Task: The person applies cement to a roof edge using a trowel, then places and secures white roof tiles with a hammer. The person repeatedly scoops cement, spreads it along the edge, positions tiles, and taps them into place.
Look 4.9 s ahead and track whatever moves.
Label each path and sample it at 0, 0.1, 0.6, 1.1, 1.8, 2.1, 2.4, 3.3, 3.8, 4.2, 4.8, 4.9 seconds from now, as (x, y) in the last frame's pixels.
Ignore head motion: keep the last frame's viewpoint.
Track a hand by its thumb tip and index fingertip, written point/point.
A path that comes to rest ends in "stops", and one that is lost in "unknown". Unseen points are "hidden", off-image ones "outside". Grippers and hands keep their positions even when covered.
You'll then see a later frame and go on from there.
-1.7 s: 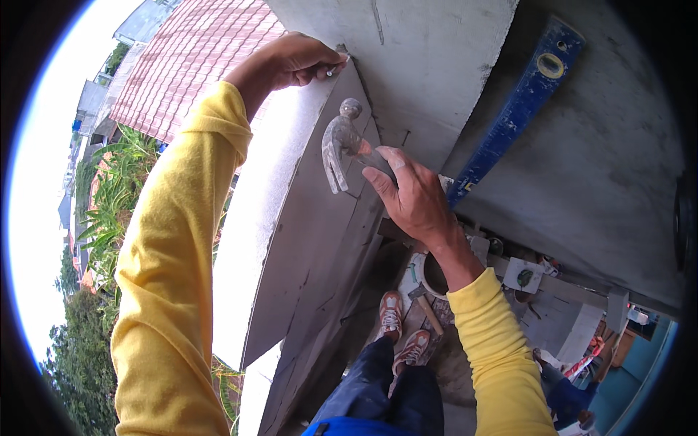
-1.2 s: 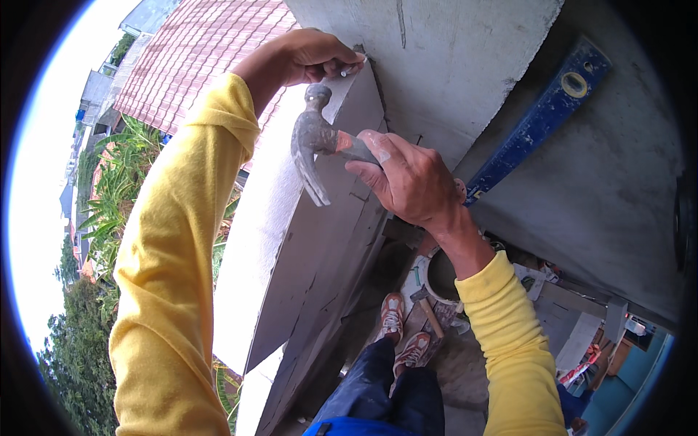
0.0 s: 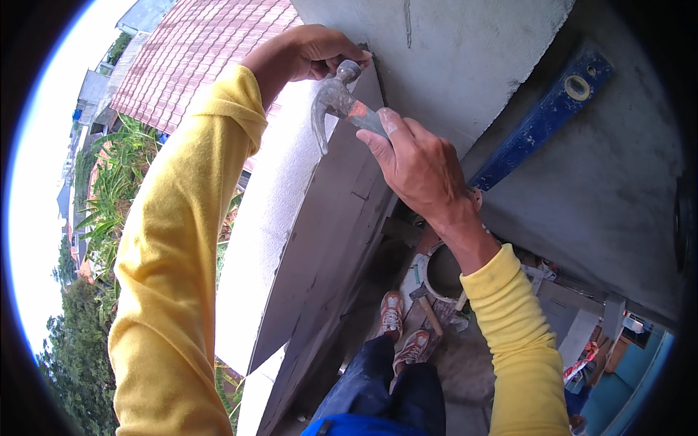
claw hammer with orange and grey handle: (359, 112) (332, 146) (343, 120) (335, 141) (381, 183) (451, 289) (462, 326) (460, 386) (448, 398) (416, 411) stops
left hand: (373, 51)/(364, 63) (370, 54)/(359, 66) (366, 53)/(358, 64) (370, 56)/(361, 66) (365, 57)/(357, 66) (363, 47)/(347, 63) (352, 38)/(338, 51) (217, 366)/(217, 357) (342, 411)/(336, 402) (376, 425)/(368, 408) (360, 422)/(355, 407) (347, 419)/(339, 402)
right hand: (361, 139)/(380, 113) (341, 170)/(355, 134) (350, 145)/(366, 117) (346, 163)/(360, 128) (382, 204)/(398, 175) (443, 294)/(455, 277) (460, 331)/(464, 322) (459, 385)/(465, 383) (451, 400)/(458, 399) (418, 415)/(431, 411) stops

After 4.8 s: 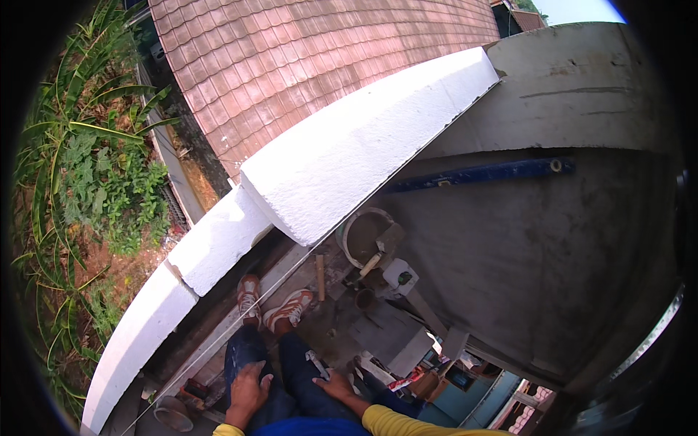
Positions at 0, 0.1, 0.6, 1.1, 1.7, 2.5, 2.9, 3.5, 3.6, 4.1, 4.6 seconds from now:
claw hammer with orange and grey handle: (321, 370) (322, 369) (332, 365) (329, 354) (305, 302) (303, 280) stops
square-bladed trowel with wooden handle: (383, 247) (383, 247) (383, 247) (383, 247) (383, 247) (384, 246) (385, 243) (329, 180) (369, 169) (329, 170) (329, 178)
left hand: (274, 381)/(263, 361) (281, 372)/(267, 347) (265, 354)/(257, 319) (287, 376)/(267, 333) (268, 393)/(248, 369) (269, 383)/(255, 367) (271, 385)/(255, 368) (272, 381)/(255, 367) (272, 381)/(255, 366) (271, 386)/(255, 371) (267, 393)/(251, 379)
right hand: (311, 380)/(325, 375) (312, 379)/(326, 374) (320, 370)/(329, 367) (320, 371)/(331, 363) (298, 308)/(306, 305) (370, 253)/(381, 257) (369, 256)/(378, 261) (335, 202)/(335, 199) (359, 197)/(365, 193) (303, 200)/(312, 193) (303, 200)/(310, 196)

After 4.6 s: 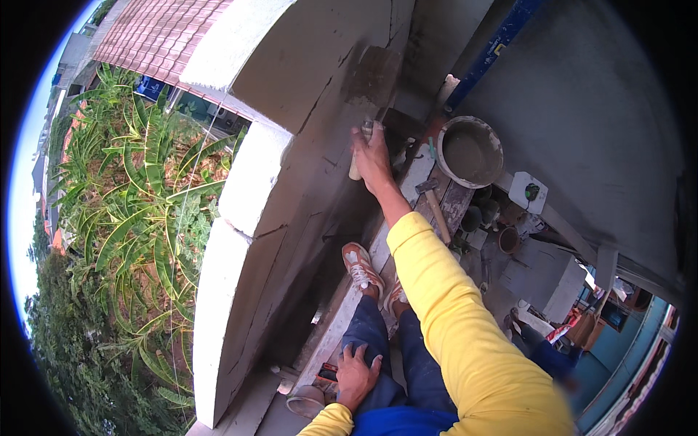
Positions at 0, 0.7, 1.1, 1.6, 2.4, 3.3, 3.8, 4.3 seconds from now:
square-bladed trowel with wooden handle: (370, 98) (332, 173) (310, 251) (465, 212) (469, 161) (330, 164) (300, 233) (282, 318)
left hand: (380, 359)/(364, 345) (349, 379)/(337, 366) (345, 378)/(335, 365) (349, 373)/(337, 362) (371, 375)/(357, 369) (339, 384)/(330, 378) (330, 391)/(322, 384) (331, 395)/(325, 387)
right hand: (352, 128)/(362, 125) (318, 207)/(331, 194) (318, 282)/(330, 267) (459, 236)/(469, 231) (474, 179)/(482, 180) (329, 199)/(340, 182) (309, 257)/(316, 250) (297, 324)/(300, 313)

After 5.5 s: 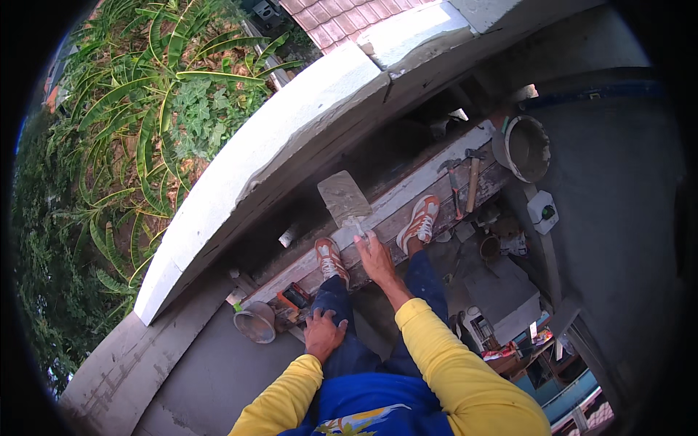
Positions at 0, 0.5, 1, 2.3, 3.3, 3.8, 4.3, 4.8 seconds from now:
square-bladed trowel with wooden handle: (349, 210) (526, 159) (523, 153) (465, 28) (381, 68) (243, 138) (331, 192) (465, 186)
left hand: (344, 324)/(332, 313) (357, 325)/(342, 315) (363, 324)/(347, 316) (315, 319)/(308, 306) (326, 339)/(319, 327) (326, 337)/(319, 325) (326, 332)/(319, 320) (335, 309)/(319, 301)
right hand: (356, 238)/(365, 234) (527, 170)/(531, 172) (523, 169)/(525, 175) (518, 83)/(508, 54) (446, 125)/(427, 88) (298, 183)/(282, 149) (341, 270)/(356, 249) (457, 223)/(465, 216)

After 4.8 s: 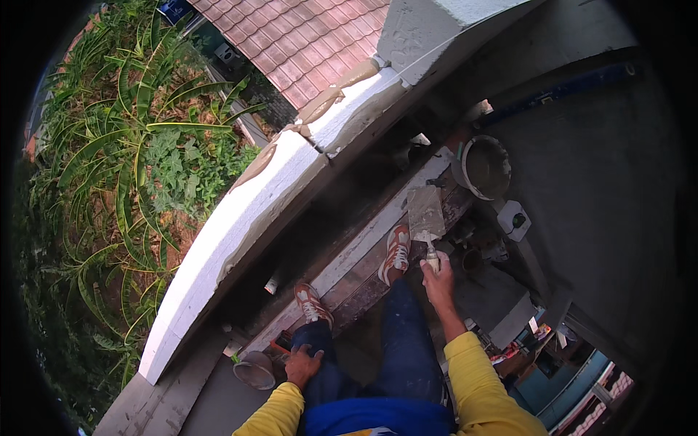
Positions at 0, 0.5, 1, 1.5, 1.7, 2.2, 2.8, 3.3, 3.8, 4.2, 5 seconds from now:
square-bladed trowel with wooden handle: (426, 226) (487, 175) (484, 181) (488, 196) (427, 214) (292, 184) (219, 258) (173, 299) (257, 294) (300, 251) (429, 226)
left hand: (322, 352)/(308, 346) (346, 365)/(328, 359) (352, 356)/(334, 350) (325, 341)/(310, 333) (308, 342)/(297, 333) (315, 373)/(307, 363) (318, 380)/(311, 369) (315, 380)/(308, 370) (315, 382)/(308, 372) (315, 383)/(307, 374) (317, 359)/(305, 352)
right hand: (423, 262)/(431, 253) (486, 181)/(491, 184) (487, 200)/(493, 206) (492, 228)/(486, 230) (444, 253)/(439, 250) (355, 231)/(332, 209) (269, 284)/(237, 270) (213, 324)/(194, 305) (271, 330)/(281, 316) (277, 282)/(293, 276) (409, 256)/(423, 248)

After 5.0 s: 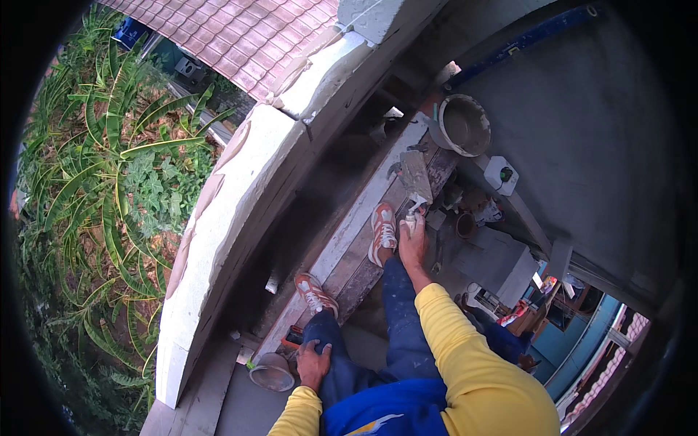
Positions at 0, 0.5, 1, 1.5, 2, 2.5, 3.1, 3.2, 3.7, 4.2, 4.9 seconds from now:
square-bladed trowel with wooden handle: (417, 189) (458, 130) (473, 135) (310, 241) (261, 313) (380, 204) (469, 132) (460, 124) (474, 140) (477, 138) (421, 41)
left hand: (330, 347)/(316, 342) (358, 354)/(340, 351) (355, 346)/(339, 343) (311, 350)/(301, 342) (322, 370)/(312, 362) (312, 349)/(301, 345) (356, 356)/(340, 354) (357, 351)/(339, 350) (364, 302)/(345, 298) (358, 300)/(340, 294) (354, 303)/(338, 297)
right hand: (403, 222)/(416, 213) (457, 136)/(460, 137) (476, 157)/(471, 162) (298, 293)/(307, 275) (272, 329)/(269, 313) (377, 248)/(392, 236) (476, 146)/(478, 148) (465, 139)/(468, 140) (475, 162)/(482, 161) (468, 173)/(483, 166) (426, 89)/(422, 85)

